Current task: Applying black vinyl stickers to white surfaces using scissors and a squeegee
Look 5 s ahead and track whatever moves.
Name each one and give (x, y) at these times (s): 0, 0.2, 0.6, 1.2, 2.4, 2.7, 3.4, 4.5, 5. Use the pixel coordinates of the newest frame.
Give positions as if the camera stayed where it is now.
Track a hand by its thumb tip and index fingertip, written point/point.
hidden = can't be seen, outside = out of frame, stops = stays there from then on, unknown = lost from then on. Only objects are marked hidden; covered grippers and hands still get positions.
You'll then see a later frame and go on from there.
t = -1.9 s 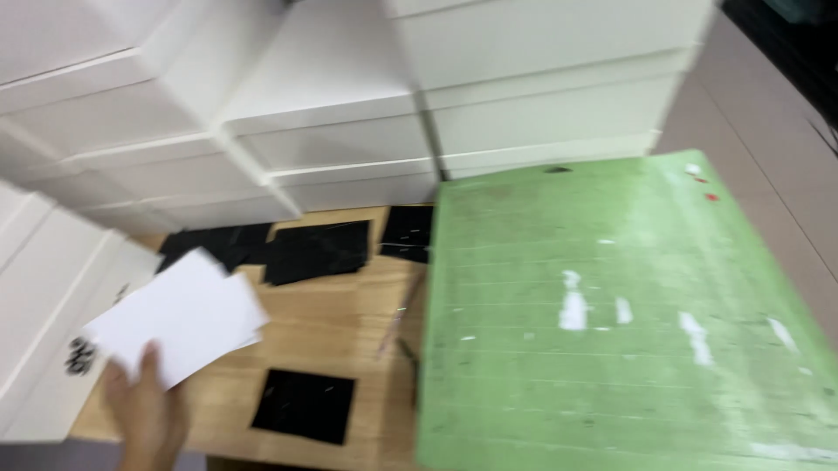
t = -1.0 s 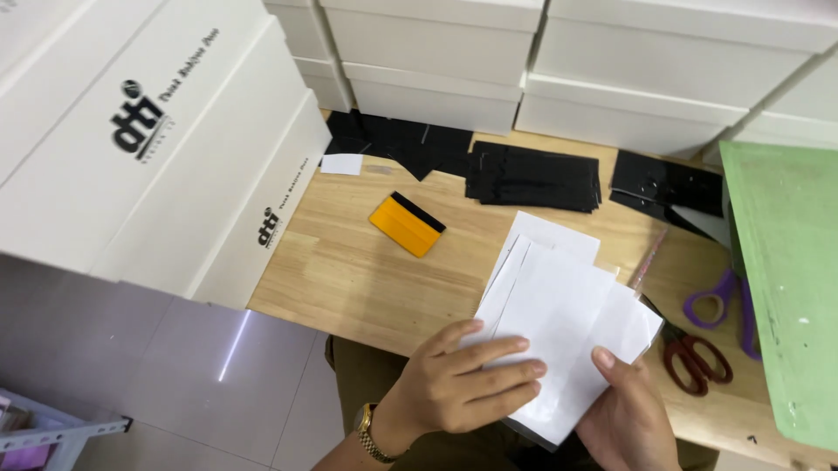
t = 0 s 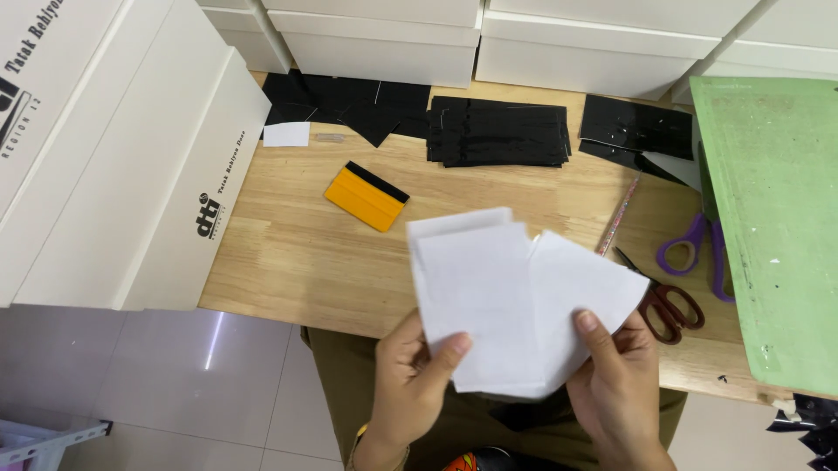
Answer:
stack of white sheets: (484, 301) (448, 291) (448, 295) (462, 303) (566, 232) (646, 161) (657, 156) stops
white backing sheet: (583, 307) (574, 304) (596, 303) (589, 322) hidden hidden (610, 357) (575, 349) (541, 339)
left hand: (465, 336)/(470, 317) (437, 325)/(441, 302) (429, 330)/(433, 293) (442, 336)/(454, 299) (540, 236)/(530, 181) (637, 176)/(618, 125) (569, 318)/(576, 292) (557, 339)/(563, 335) (517, 307)/(519, 323)
right hand: (583, 315)/(587, 290) (600, 307)/(594, 290) (622, 316)/(623, 281) (602, 338)/(598, 325) unknown

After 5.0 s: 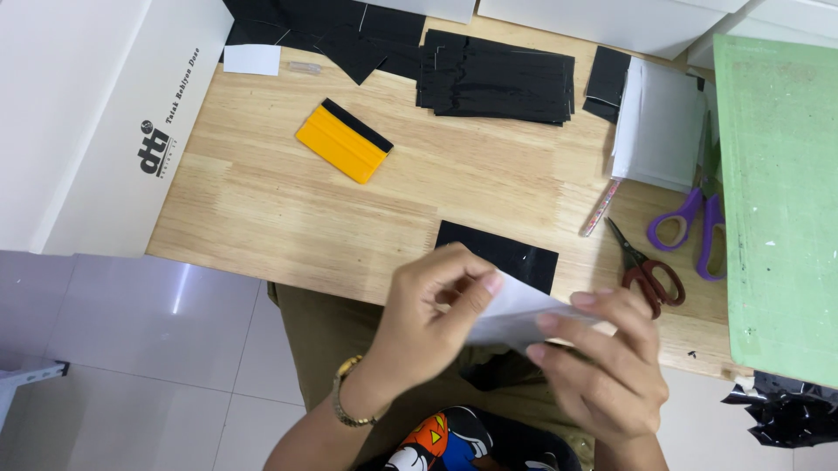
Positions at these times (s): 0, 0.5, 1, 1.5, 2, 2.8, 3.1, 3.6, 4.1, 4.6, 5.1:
white backing sheet: (517, 311) (294, 246) (243, 238) stops
clear transfer film: (530, 330) (458, 382) (526, 354) (506, 290) (503, 265) (499, 259) (497, 261) (499, 266) (494, 255) (481, 252) (481, 252)
black vinyl sticker: (500, 256) (500, 256) (500, 256) (500, 256) (500, 256) (500, 256) (496, 249) (496, 259) (492, 252) (480, 253) (480, 253)
left hand: (497, 279)/(497, 295) (221, 210)/(229, 215) (166, 212)/(153, 194) (458, 295)/(462, 266) (455, 269)/(457, 237) (452, 266)/(454, 227) (456, 266)/(449, 224) (464, 301)/(462, 266) (494, 327)/(464, 269) (376, 175)/(365, 148) (385, 187)/(340, 114)
right hand: (545, 351)/(542, 347) (542, 454)/(529, 442) (641, 346)/(647, 339) (589, 296)/(600, 288) (552, 267)/(576, 242) (542, 264)/(561, 240) (538, 265)/(562, 235) (604, 273)/(609, 266) (569, 267)/(567, 265) (597, 300)/(592, 304) (595, 303)/(589, 307)

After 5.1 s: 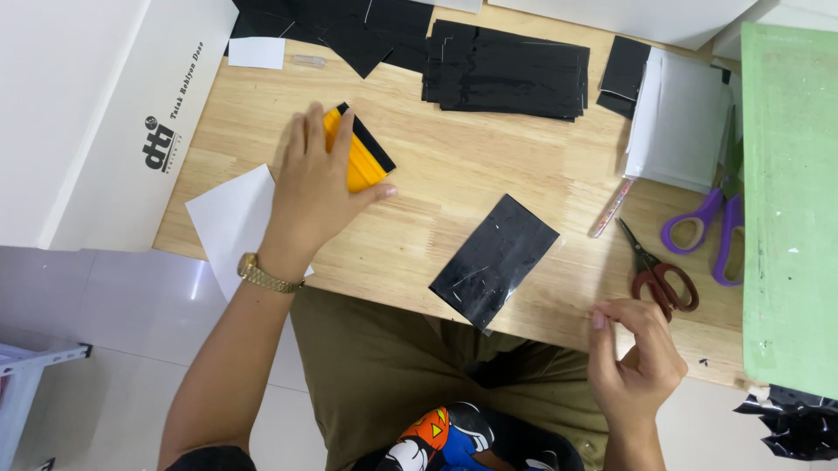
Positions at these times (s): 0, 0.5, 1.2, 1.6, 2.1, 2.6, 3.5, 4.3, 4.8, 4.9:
orange squeegee: (356, 149) (536, 339) (489, 285) (482, 255) (469, 278) (496, 250) (513, 273) (505, 264) (540, 297) (562, 297)
left hand: (392, 185)/(347, 110) (529, 369)/(545, 314) (470, 350)/(461, 311) (474, 355)/(468, 317) (474, 352)/(469, 316) (471, 352)/(467, 318) (493, 310)/(467, 247) (497, 315)/(471, 235) (502, 319)/(466, 231) (502, 320)/(466, 230)
right hand: (606, 309)/(600, 313) (537, 334)/(533, 291) (484, 293)/(487, 250) (474, 272)/(476, 233) (472, 280)/(473, 237) (489, 258)/(500, 213) (495, 282)/(499, 235) (490, 273)/(493, 241) (520, 305)/(535, 264) (539, 298)/(567, 255)

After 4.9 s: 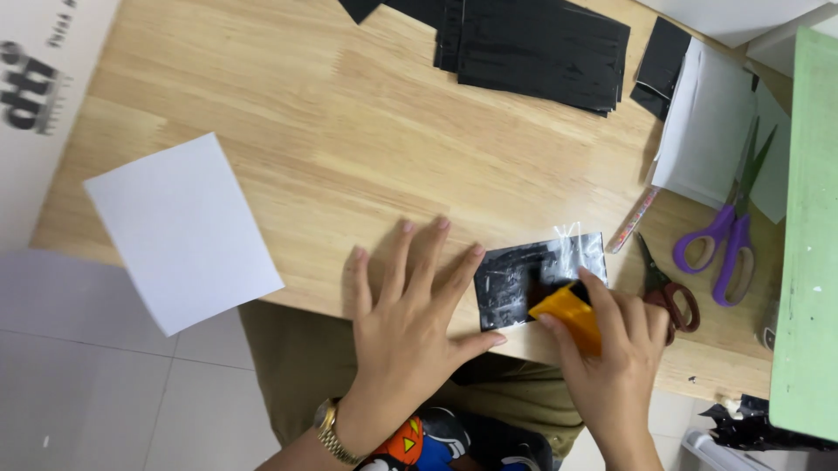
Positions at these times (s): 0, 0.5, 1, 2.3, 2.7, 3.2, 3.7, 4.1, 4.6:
clear transfer film: (543, 275) (543, 275) (543, 275) (543, 275) (543, 275) (543, 275) (543, 275) (543, 275) (504, 297)
orange squeegee: (571, 315) (538, 327) (524, 308) (612, 241) (620, 255) stops
left hand: (508, 340)/(483, 243) (517, 324)/(482, 241) (516, 321)/(482, 241) (513, 333)/(483, 242) (476, 310)/(477, 258) (470, 324)/(475, 294) (473, 312)/(481, 287) (473, 318)/(484, 290) (469, 302)/(474, 278)
right hand: (546, 315)/(584, 272) (507, 329)/(546, 290) (506, 295)/(526, 272) (583, 229)/(646, 192) (476, 366)/(495, 324) (508, 264)/(499, 234) (492, 258)/(483, 245) (487, 262)/(485, 246) (487, 255)/(477, 243)

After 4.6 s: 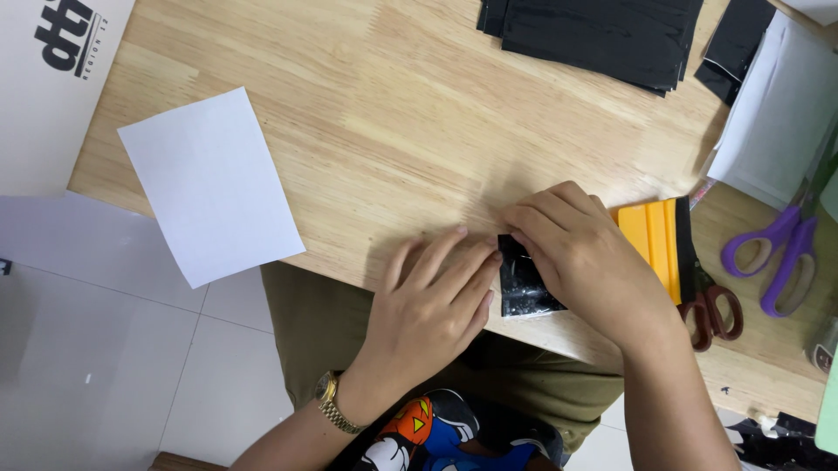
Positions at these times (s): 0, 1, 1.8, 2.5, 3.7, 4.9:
clear transfer film: (526, 283) (527, 284) (539, 271) (535, 283) (550, 260) (558, 272)
black vinyl sticker: (524, 277) (524, 277) (539, 274) (536, 280) (554, 266) (563, 273)
left hand: (489, 284)/(496, 260) (486, 287)/(500, 243) (484, 289)/(499, 244) (480, 289)/(511, 254) (526, 263)/(517, 270) (534, 336)/(534, 280)
right hand: (513, 237)/(504, 223) (535, 258)/(518, 244) (571, 288)/(551, 269) (582, 273)/(519, 228) (551, 275)/(535, 271) (628, 263)/(697, 239)

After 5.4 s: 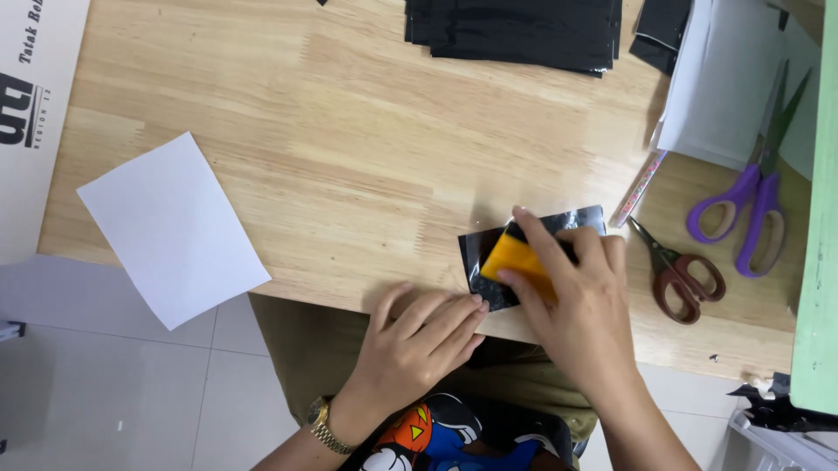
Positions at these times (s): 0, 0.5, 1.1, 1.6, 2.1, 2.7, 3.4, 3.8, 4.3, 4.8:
clear transfer film: (543, 249) (543, 249) (543, 249) (543, 249) (543, 249) (543, 249) (543, 249) (554, 276) (582, 331) outside
black vinyl sticker: (537, 253) (537, 253) (537, 253) (537, 253) (537, 253) (537, 253) (537, 253) (551, 273) (576, 325) (638, 457)
orange squeegee: (520, 262) (521, 211) (568, 255) (621, 202) (603, 203) (526, 273) (599, 167) (628, 184) stops
left hand: (479, 327)/(481, 308) (481, 325)/(479, 309) (483, 329)/(484, 311) (482, 328)/(484, 308) (480, 326)/(482, 307) (482, 328)/(482, 309) (470, 269)/(445, 222) (470, 232)/(474, 229) (499, 258)/(507, 258) (510, 452)/(526, 352)
right hand: (507, 264)/(525, 205) (504, 224)/(520, 173) (549, 262)/(583, 217) (600, 208)/(646, 164) (576, 216)/(615, 172) (518, 271)/(547, 228) (594, 188)/(618, 135) (634, 285)/(652, 261) (586, 304)/(660, 253) outside/(605, 454)

